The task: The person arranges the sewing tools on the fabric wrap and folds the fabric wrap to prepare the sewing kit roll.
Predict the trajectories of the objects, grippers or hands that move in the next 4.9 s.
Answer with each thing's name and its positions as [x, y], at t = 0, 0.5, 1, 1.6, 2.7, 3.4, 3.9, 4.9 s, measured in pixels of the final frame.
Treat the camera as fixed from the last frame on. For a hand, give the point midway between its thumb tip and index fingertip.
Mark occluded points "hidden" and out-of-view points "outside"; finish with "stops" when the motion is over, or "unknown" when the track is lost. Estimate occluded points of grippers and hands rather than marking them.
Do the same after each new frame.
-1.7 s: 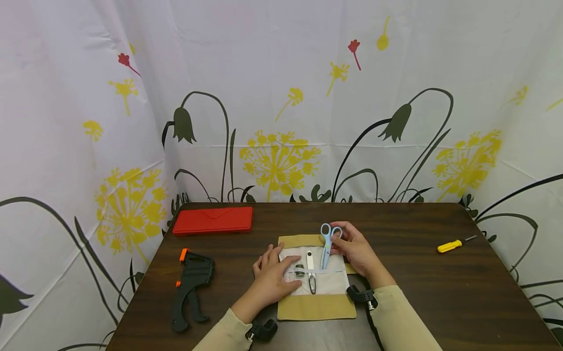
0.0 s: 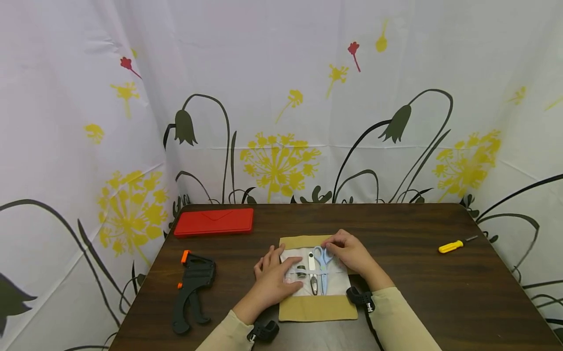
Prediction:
light blue scissors: [324, 267] [323, 256] [325, 265] [322, 242] [320, 238] [313, 249] hidden hidden
tan fabric sewing kit wrap: [317, 279] [317, 279] [319, 275] [327, 252] [326, 246] [325, 255] [328, 270] [330, 271]
left hand: [292, 269] [292, 268] [286, 257] [290, 271] [285, 268] [280, 259] [281, 261] [320, 288]
right hand: [313, 244] [293, 274] [292, 316] [334, 281] [343, 269] [349, 260] stops

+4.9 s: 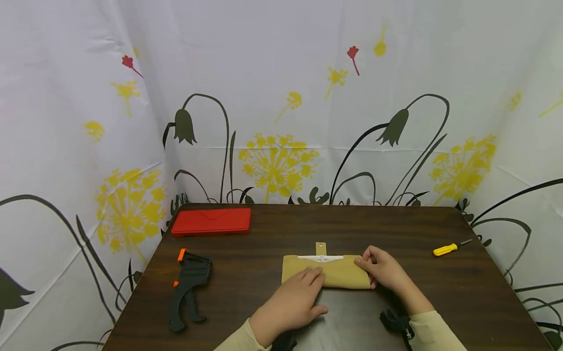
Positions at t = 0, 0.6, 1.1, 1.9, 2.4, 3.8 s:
left hand: [315, 289] [311, 279] [308, 275] [311, 270] [304, 267] [304, 268]
right hand: [347, 260] [325, 237] [316, 244] [313, 249] [309, 257] [306, 262]

